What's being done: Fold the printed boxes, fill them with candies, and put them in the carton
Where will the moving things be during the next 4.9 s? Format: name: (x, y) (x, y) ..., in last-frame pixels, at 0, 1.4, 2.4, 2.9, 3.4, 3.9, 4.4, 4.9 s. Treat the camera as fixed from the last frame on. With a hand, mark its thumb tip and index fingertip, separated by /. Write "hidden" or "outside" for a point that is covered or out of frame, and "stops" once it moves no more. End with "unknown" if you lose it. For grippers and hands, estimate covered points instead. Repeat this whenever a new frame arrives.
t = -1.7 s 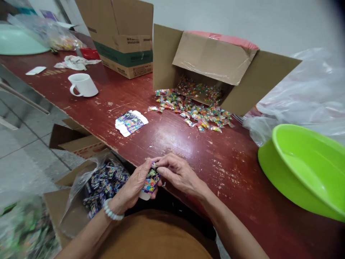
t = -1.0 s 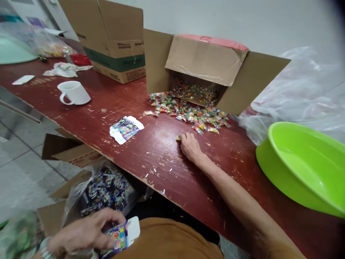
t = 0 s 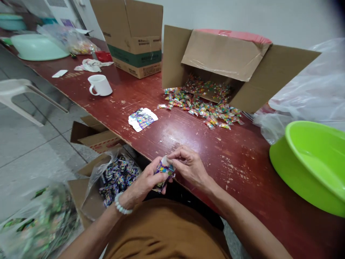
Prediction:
printed purple candy box: (164, 173) (164, 175) (125, 175) hidden hidden hidden hidden hidden
printed purple candy box: (143, 119) (143, 119) (143, 119) (143, 119) (144, 118) (162, 159) (160, 162) (168, 163)
left hand: (169, 171)/(171, 166) (160, 152)/(174, 152) (125, 165)/(132, 164) (143, 126)/(137, 119) (145, 125)/(138, 118) (161, 162)/(164, 161) (170, 167)/(170, 174) (173, 164)/(164, 145)
right hand: (170, 158)/(169, 159) (166, 162)/(166, 163) (170, 167)/(171, 155) (171, 168)/(168, 164) (171, 166)/(168, 163) (168, 148)/(167, 144) (170, 157)/(165, 148) (174, 155)/(178, 146)

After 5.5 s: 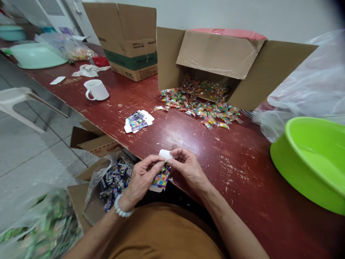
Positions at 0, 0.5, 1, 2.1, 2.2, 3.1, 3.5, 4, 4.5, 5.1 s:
printed purple candy box: (162, 173) (158, 180) (163, 175) hidden hidden (164, 168) (162, 173) (160, 170) (160, 176) (157, 177)
wrapped colorful candy: hidden hidden hidden (198, 132) (200, 134) (165, 158) hidden hidden hidden hidden
left hand: (165, 163)/(166, 162) (159, 157)/(171, 168) (160, 158)/(174, 170) unknown
right hand: (167, 160)/(170, 155) (166, 167)/(161, 166) (165, 158)/(169, 162) (196, 132)/(194, 130) (195, 133)/(193, 132) (178, 154)/(175, 157) (164, 164)/(165, 155) (171, 154)/(170, 151) (163, 161)/(162, 163) (161, 162)/(161, 166)

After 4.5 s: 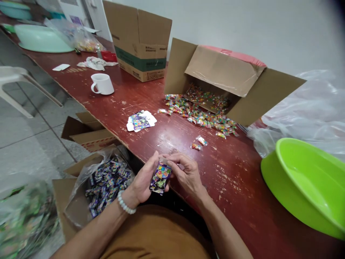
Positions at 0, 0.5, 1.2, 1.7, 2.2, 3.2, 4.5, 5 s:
printed purple candy box: (141, 121) (141, 121) (141, 121) (139, 128) (155, 175) (157, 170) (154, 179) (156, 179)
left hand: (161, 153)/(171, 157) (159, 153)/(173, 158) (120, 141)/(117, 135) (134, 129)/(128, 135) (150, 173)/(164, 183) (168, 174)/(166, 175) (155, 156)/(168, 163) (156, 158)/(170, 165)
right hand: (167, 163)/(165, 165) (164, 164)/(164, 168) (165, 167)/(165, 163) (167, 160)/(168, 155) unknown

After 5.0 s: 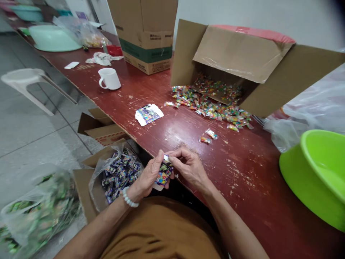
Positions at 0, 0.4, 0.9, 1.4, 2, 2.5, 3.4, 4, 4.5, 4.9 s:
printed purple candy box: (163, 172) (165, 170) (165, 180) (143, 203) (157, 179) (157, 177) (157, 179) hidden hidden hidden
wrapped orange and blue candy: (205, 140) (205, 140) (205, 140) (202, 144) (163, 165) hidden hidden hidden hidden hidden
left hand: (163, 151)/(177, 158) (166, 150)/(179, 156) (170, 166)/(172, 163) (141, 208)/(146, 197) (163, 185)/(168, 166) (161, 161)/(168, 172) (160, 158)/(172, 162) (118, 161)/(121, 160) (147, 121)/(142, 115) (147, 120)/(142, 118)
right hand: (168, 157)/(168, 160) (169, 156)/(168, 158) (183, 153)/(178, 148) (204, 143)/(202, 140) (168, 162)/(169, 160) (169, 164)/(167, 158) (162, 170)/(161, 171) (169, 166)/(171, 158) (169, 169)/(169, 166) (168, 167)/(167, 166)

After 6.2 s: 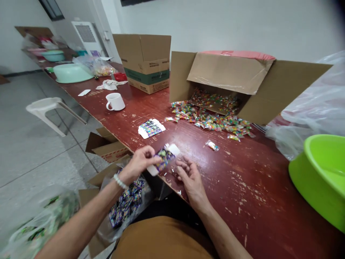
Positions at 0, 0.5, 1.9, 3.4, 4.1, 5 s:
printed purple candy box: (163, 159) (165, 191) (171, 188) hidden (162, 185) (161, 193)
wrapped multicolored candy: (212, 145) (212, 145) (212, 145) (193, 155) hidden hidden
left hand: (162, 157)/(154, 157) (174, 195)/(176, 193) (174, 173)/(173, 167) unknown
right hand: (179, 167)/(180, 160) (173, 177)/(170, 164) (177, 173)/(176, 174) (193, 157)/(192, 159) (177, 167)/(177, 166) (168, 176)/(169, 180)

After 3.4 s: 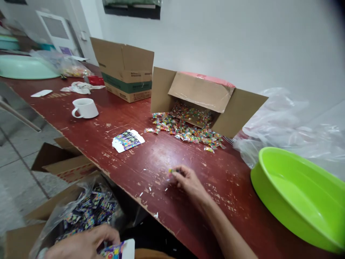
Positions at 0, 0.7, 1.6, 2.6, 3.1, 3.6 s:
printed purple candy box: hidden (139, 210) (137, 221) hidden hidden hidden
printed purple candy box: (128, 140) (128, 140) (128, 140) (128, 140) (128, 140) (132, 149)
right hand: (172, 173)/(171, 175) (154, 188)/(155, 186) (143, 201)/(145, 205) (156, 201)/(156, 194) (157, 197)/(153, 195) (159, 189)/(160, 183)

